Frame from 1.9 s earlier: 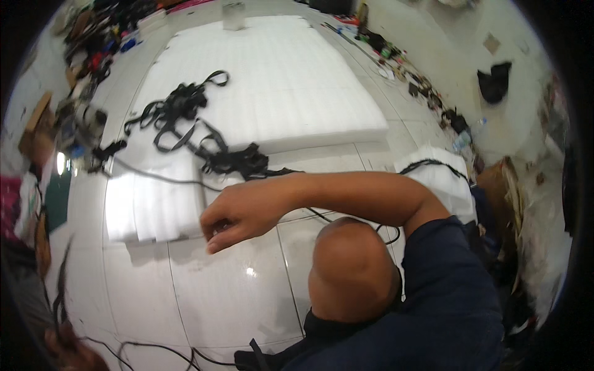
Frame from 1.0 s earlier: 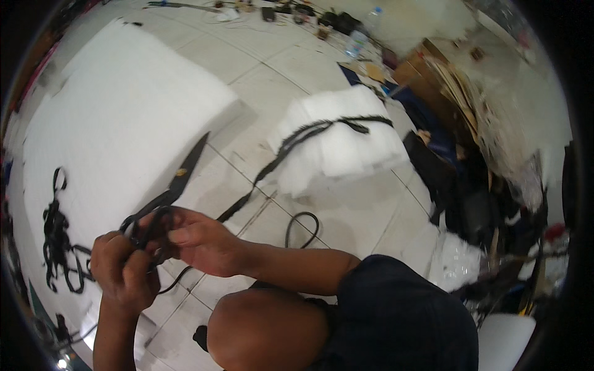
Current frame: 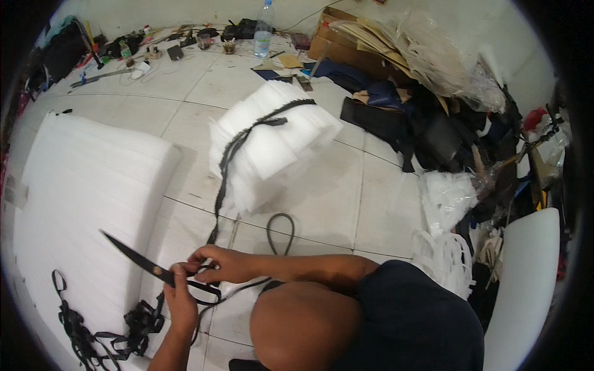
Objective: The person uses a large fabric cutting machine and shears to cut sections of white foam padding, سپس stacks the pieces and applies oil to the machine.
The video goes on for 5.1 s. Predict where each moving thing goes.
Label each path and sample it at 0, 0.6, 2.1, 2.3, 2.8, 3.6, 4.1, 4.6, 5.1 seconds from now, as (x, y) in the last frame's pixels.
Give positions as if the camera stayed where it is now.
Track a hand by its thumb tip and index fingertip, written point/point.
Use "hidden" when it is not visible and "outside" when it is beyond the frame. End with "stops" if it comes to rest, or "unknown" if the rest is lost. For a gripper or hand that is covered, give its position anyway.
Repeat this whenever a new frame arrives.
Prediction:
large black shears: (162, 273) (217, 204) (241, 116) (281, 100) (454, 155) (233, 227) (184, 258) (233, 246) (189, 278)
white foam bundle tied with a black strip: (269, 144) (269, 144) (278, 147) (287, 145) (445, 146) (376, 183) stops
tangle of black fabric strips: (107, 334) (92, 314) (163, 295) (158, 303) (166, 299) (113, 342) (104, 338) (109, 332) (94, 330)
left hand: (174, 267)/(190, 267) (210, 202)/(235, 207) (147, 272)/(146, 279) (140, 281)/(139, 288) (148, 282)/(148, 288) (244, 323)/(243, 320) (117, 333)/(113, 334) (163, 335)/(148, 326) (84, 335)/(76, 343)
right hand: (200, 273)/(194, 260) (251, 259)/(244, 252) (275, 128)/(272, 122) (313, 127)/(311, 112) (441, 175)/(450, 168) (245, 249)/(250, 244) (202, 281)/(206, 271) (246, 273)/(248, 265) (206, 280)/(202, 266)

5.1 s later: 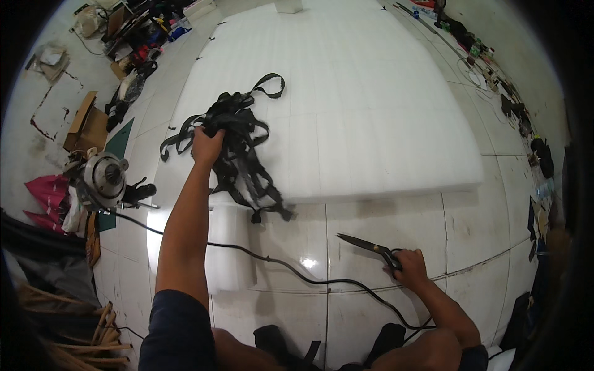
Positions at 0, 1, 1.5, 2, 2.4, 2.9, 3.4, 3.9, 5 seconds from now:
large black shears: (379, 249) (362, 235) (366, 228) (303, 143) (210, 135) (231, 68) (273, 82) (296, 96) (241, 112)
tangle of black fabric strips: (232, 139) (239, 28) (242, 66) stops
stack of cut white foam pieces: (212, 249) (212, 249) (212, 249) (212, 249) (212, 249) (212, 249) (212, 249) (212, 249) (195, 245)
left hand: (226, 132)/(206, 122) (253, 58)/(236, 33) (232, 307)/(232, 299) (209, 320)/(199, 317) (214, 310)/(202, 309) (219, 310)/(206, 308) (200, 323)/(194, 319) (139, 302)/(136, 299) (161, 245)/(172, 241)
right hand: (386, 269)/(397, 259) (376, 260)/(380, 245) (379, 249)/(388, 238) (313, 166)/(335, 161) (235, 153)/(236, 143) (256, 69)/(256, 66) (290, 96)/(300, 85) (318, 111)/(320, 101) (247, 241)/(268, 241)

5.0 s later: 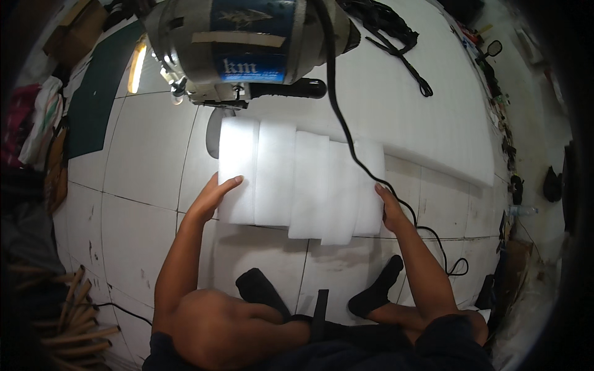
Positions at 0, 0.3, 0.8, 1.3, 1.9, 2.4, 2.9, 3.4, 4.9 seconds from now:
stack of cut white foam pieces: (301, 181) (281, 202) (183, 217) (125, 223) (97, 223) (77, 213) stops
electric fabric cutting machine: (241, 42) (241, 42) (241, 42) (241, 42) (241, 42) (241, 42) (241, 42) (238, 52) (390, 176)
left hand: (242, 177)/(235, 173) (222, 206)/(217, 195) (127, 234)/(131, 226) (87, 239)/(75, 243) (175, 280)/(162, 284) (173, 277)/(165, 282) (174, 278)/(163, 283) (161, 270)/(149, 273) (187, 103)/(181, 97)
right hand: (377, 185)/(370, 187) (345, 204)/(346, 200) (217, 213)/(245, 195) (149, 217)/(175, 201) (119, 218)/(144, 206) (118, 218)/(131, 197) (317, 131)/(319, 101) (271, 114)/(269, 97) (372, 213)/(380, 201)

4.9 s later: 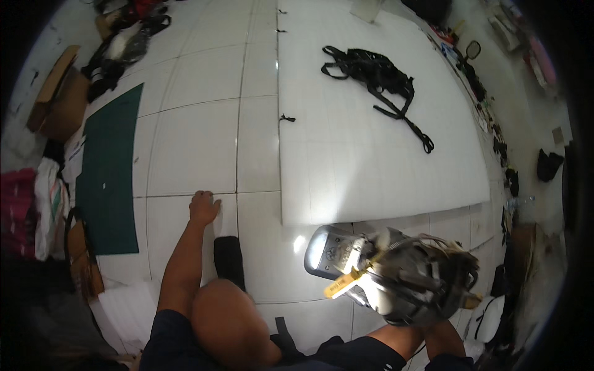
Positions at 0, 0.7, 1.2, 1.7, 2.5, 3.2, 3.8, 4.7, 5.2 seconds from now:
electric fabric cutting machine: (413, 276) (393, 316) (390, 313) (367, 311) (381, 311) (365, 304) stops
left hand: (217, 201)/(208, 193) (215, 184)/(206, 172) (197, 184)/(185, 176) (281, 163)/(275, 164) (269, 168)/(269, 176) (142, 140)/(149, 138) (161, 237)/(138, 204) (456, 321)/(452, 315) (523, 270)/(519, 275)
right hand: (398, 278)/(403, 268) (362, 310)/(373, 304) (345, 309)/(361, 305) (331, 308)/(348, 305) (333, 307)/(354, 300) outside outside unknown

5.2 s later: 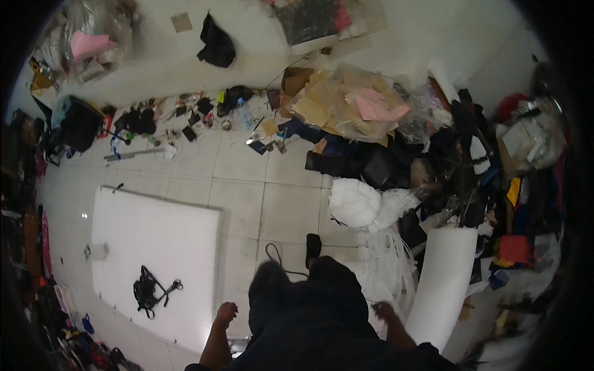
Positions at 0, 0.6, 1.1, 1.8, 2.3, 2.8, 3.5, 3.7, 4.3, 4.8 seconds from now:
green oil bottle with yellow label: hidden hidden hidden hidden (299, 80) (260, 93) (229, 275) (244, 315) outside outside
left hand: (234, 305)/(236, 308) (216, 248)/(217, 252) (237, 200)/(236, 206) (313, 183)/(311, 198) (322, 190)/(325, 204) (315, 223)/(320, 228) (387, 203)/(390, 204) (383, 229)/(384, 227) (369, 370)/(370, 365) outside
right hand: (371, 305)/(373, 307) (328, 189)/(333, 190) (288, 94)/(292, 98) (295, 87)/(299, 85) (296, 76)/(306, 78) (264, 86)/(268, 78) (231, 270)/(219, 273) (245, 312)/(234, 316) outside outside

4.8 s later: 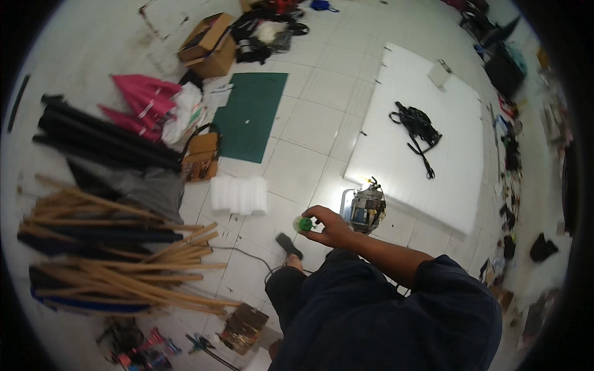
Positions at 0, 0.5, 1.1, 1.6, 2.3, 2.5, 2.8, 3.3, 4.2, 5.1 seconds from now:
green oil bottle with yellow label: (303, 224) (310, 163) (345, 103) (340, 114) (339, 187) (328, 210) (312, 225) stops
left hand: (280, 335)/(282, 337) (196, 181)/(194, 182) (315, 117)/(333, 108) (328, 116)/(343, 122) (331, 182)/(346, 187) (347, 191)/(358, 192) (356, 195)/(360, 198) (362, 196)/(359, 201) stops
right hand: (306, 235)/(307, 219) (307, 171)/(315, 159) (338, 103)/(348, 98) (337, 112)/(353, 118) (330, 180)/(341, 188) (324, 199)/(329, 212) (312, 215)/(313, 228) stops

